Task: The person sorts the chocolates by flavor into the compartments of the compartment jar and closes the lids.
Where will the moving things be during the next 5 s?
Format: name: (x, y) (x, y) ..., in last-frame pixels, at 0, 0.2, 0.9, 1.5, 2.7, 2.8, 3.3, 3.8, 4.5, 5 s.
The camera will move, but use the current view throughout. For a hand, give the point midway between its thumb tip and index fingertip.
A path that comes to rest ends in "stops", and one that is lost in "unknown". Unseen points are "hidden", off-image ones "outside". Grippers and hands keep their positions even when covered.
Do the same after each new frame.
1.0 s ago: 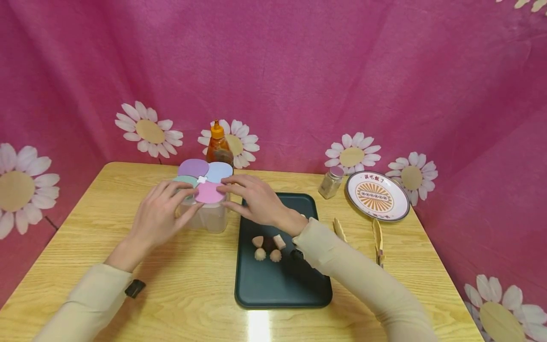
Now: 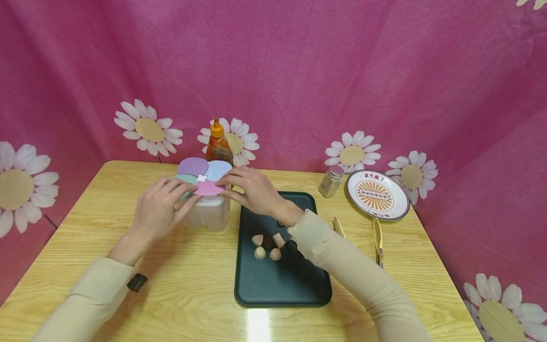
pink flip lid of the compartment jar: (209, 189) (209, 185) (206, 173) stops
metal tongs with yellow tips: (366, 248) (366, 248) (366, 248) (366, 248) (366, 248) (366, 248) (366, 262) (366, 261) (370, 255) (376, 240)
left hand: (205, 193) (204, 190) (202, 179) stops
right hand: (225, 189) (225, 186) (221, 171) (229, 168) (358, 231) (363, 237) (370, 258) (367, 263) (373, 252) (378, 240)

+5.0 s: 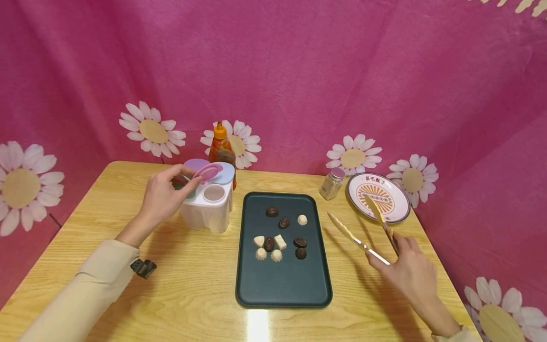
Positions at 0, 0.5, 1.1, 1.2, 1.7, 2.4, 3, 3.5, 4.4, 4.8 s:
metal tongs with yellow tips: (376, 239) (369, 236) (349, 245) (348, 247) (348, 253) (339, 248) (338, 244) (318, 222) (261, 190) (259, 191)
oval dark chocolate: (300, 242) (300, 242) (300, 242) (300, 242) (300, 242) (298, 238) (296, 232) (274, 212) (217, 189) (216, 189)
right hand: (379, 242) (372, 239) (362, 249) (362, 251) (360, 255) (352, 250) (349, 246) (333, 224) (281, 193) (278, 192)

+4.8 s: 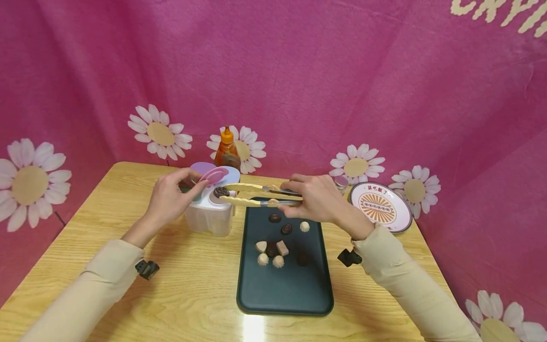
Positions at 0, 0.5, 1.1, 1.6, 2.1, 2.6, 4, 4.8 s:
metal tongs with yellow tips: (268, 196) (267, 196) (305, 214) (335, 237) (350, 261) (345, 270) (320, 240) (276, 201)
oval dark chocolate: (221, 193) (220, 222) stops
round dark chocolate: (303, 259) (303, 259) (303, 259) (303, 259) (303, 259) (303, 259) (279, 230) (230, 194)
right hand: (283, 198) (285, 197) (320, 216) (351, 239) (365, 264) (360, 273) (337, 243) (294, 205)

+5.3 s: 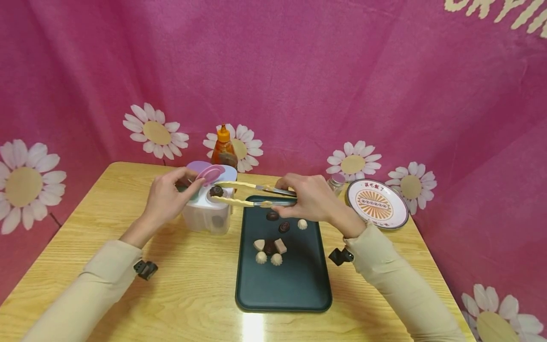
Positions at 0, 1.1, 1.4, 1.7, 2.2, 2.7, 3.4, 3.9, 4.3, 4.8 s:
metal tongs with yellow tips: (261, 196) (319, 212) (328, 222) (326, 232) (319, 235) (318, 234) (316, 219) (297, 200) (276, 194) (261, 195)
oval dark chocolate: (284, 227) (284, 227) (284, 227) (284, 227) (284, 227) (284, 227) (278, 208) (256, 189) (233, 187) (219, 190)
right hand: (280, 198) (331, 216) (339, 225) (338, 235) (332, 237) (331, 237) (330, 221) (314, 205) (294, 198) (281, 197)

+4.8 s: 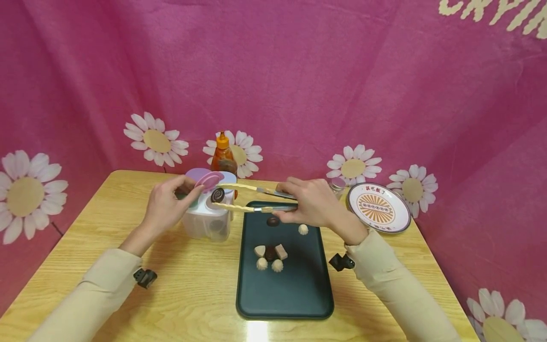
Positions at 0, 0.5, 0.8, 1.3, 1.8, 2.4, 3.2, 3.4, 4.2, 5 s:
metal tongs with yellow tips: (261, 200) (270, 201) (289, 204) (315, 215) (308, 226) (305, 227) (304, 224) (300, 217) (271, 200) (258, 199)
oval dark chocolate: (273, 221) (273, 221) (273, 221) (273, 221) (273, 221) (272, 220) (269, 215) (263, 208) (228, 196) (216, 198)
right hand: (280, 202) (288, 203) (306, 207) (329, 218) (321, 227) (318, 228) (317, 225) (315, 220) (290, 203) (276, 201)

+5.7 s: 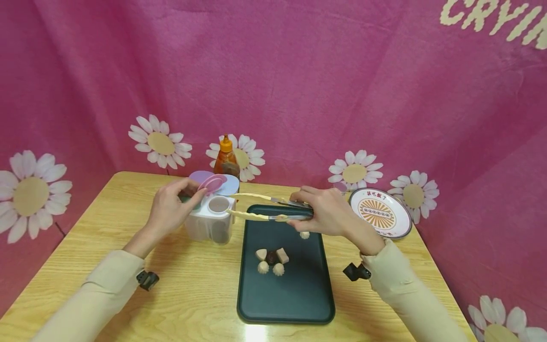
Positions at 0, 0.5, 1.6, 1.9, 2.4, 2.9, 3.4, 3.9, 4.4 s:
metal tongs with yellow tips: (275, 209) (304, 235) (305, 252) (304, 247) (304, 241) (304, 244) (304, 241) (298, 212) (269, 197)
oval dark chocolate: (272, 257) (272, 257) (272, 257) (272, 252) (273, 248) (272, 249) (271, 244) (257, 211) (225, 196)
right hand: (293, 211) (320, 235) (321, 249) (320, 245) (319, 239) (318, 243) (318, 240) (316, 214) (287, 198)

